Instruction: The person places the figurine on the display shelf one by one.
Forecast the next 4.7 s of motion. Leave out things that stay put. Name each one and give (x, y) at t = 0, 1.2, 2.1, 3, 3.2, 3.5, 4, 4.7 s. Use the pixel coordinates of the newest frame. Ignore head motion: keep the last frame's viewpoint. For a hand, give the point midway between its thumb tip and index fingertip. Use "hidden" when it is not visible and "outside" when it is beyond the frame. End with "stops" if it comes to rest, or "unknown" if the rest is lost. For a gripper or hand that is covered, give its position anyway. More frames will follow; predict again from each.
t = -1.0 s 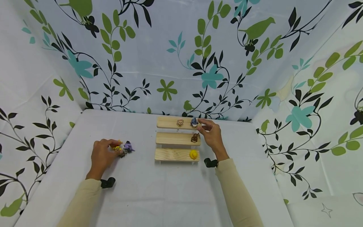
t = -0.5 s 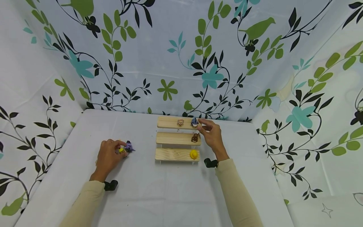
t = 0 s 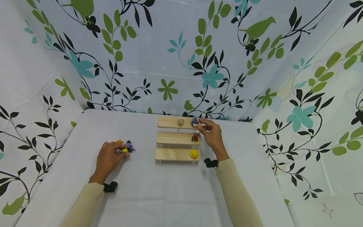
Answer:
olive figurine with bright yellow head: (125, 153) (138, 136) (154, 119) (164, 118) stops
left hand: (125, 151) (139, 134) (155, 118) (165, 116) (164, 115) stops

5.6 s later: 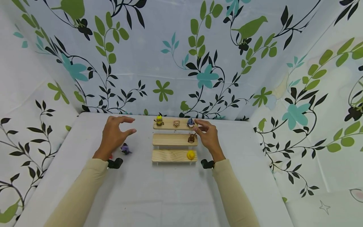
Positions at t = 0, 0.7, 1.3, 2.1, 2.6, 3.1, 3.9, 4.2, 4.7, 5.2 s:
purple figurine: (125, 149) (125, 149) (125, 149) (127, 151) (129, 148) (131, 145) (135, 143) (137, 141) (145, 141) (156, 141)
left hand: (132, 125) (126, 140) (125, 146) (125, 148) (124, 143) (126, 140) (131, 137) (132, 135) (140, 135) (150, 135)

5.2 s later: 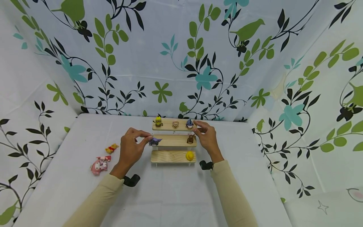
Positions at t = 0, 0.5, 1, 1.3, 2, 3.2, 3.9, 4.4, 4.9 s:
purple figurine: (155, 142) (161, 141) (167, 140) (170, 139) (176, 140) stops
left hand: (149, 136) (155, 135) (162, 135) (165, 135) (170, 135) (166, 137) (144, 136) (127, 137) (115, 138)

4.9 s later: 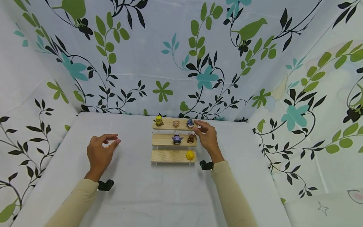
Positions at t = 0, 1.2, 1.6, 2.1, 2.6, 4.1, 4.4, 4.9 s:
Winnie the Pooh figurine: (112, 147) (112, 147) (112, 147) (113, 147) (113, 147) (130, 136) (135, 135) (144, 135)
left hand: (116, 137) (107, 143) (108, 145) (112, 148) (111, 148) (126, 137) (131, 135) (141, 135)

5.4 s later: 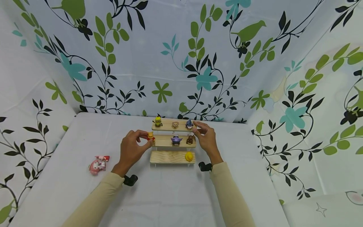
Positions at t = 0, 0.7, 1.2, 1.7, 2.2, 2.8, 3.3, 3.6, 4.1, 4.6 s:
Winnie the Pooh figurine: (151, 137) (158, 139) stops
left hand: (148, 137) (155, 139) (155, 138) (152, 138) (139, 139) (123, 142) (108, 146) (99, 150) (91, 158) (91, 164)

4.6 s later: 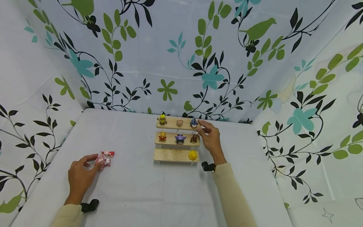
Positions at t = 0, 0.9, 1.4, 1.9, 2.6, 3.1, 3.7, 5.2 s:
pink figurine with green and white hat: (102, 162) (106, 161) (114, 159) (115, 160) (129, 152) (143, 150) (161, 151) (179, 154)
left hand: (97, 159) (104, 160) (112, 158) (111, 159) (125, 150) (141, 149) (158, 149) (178, 151)

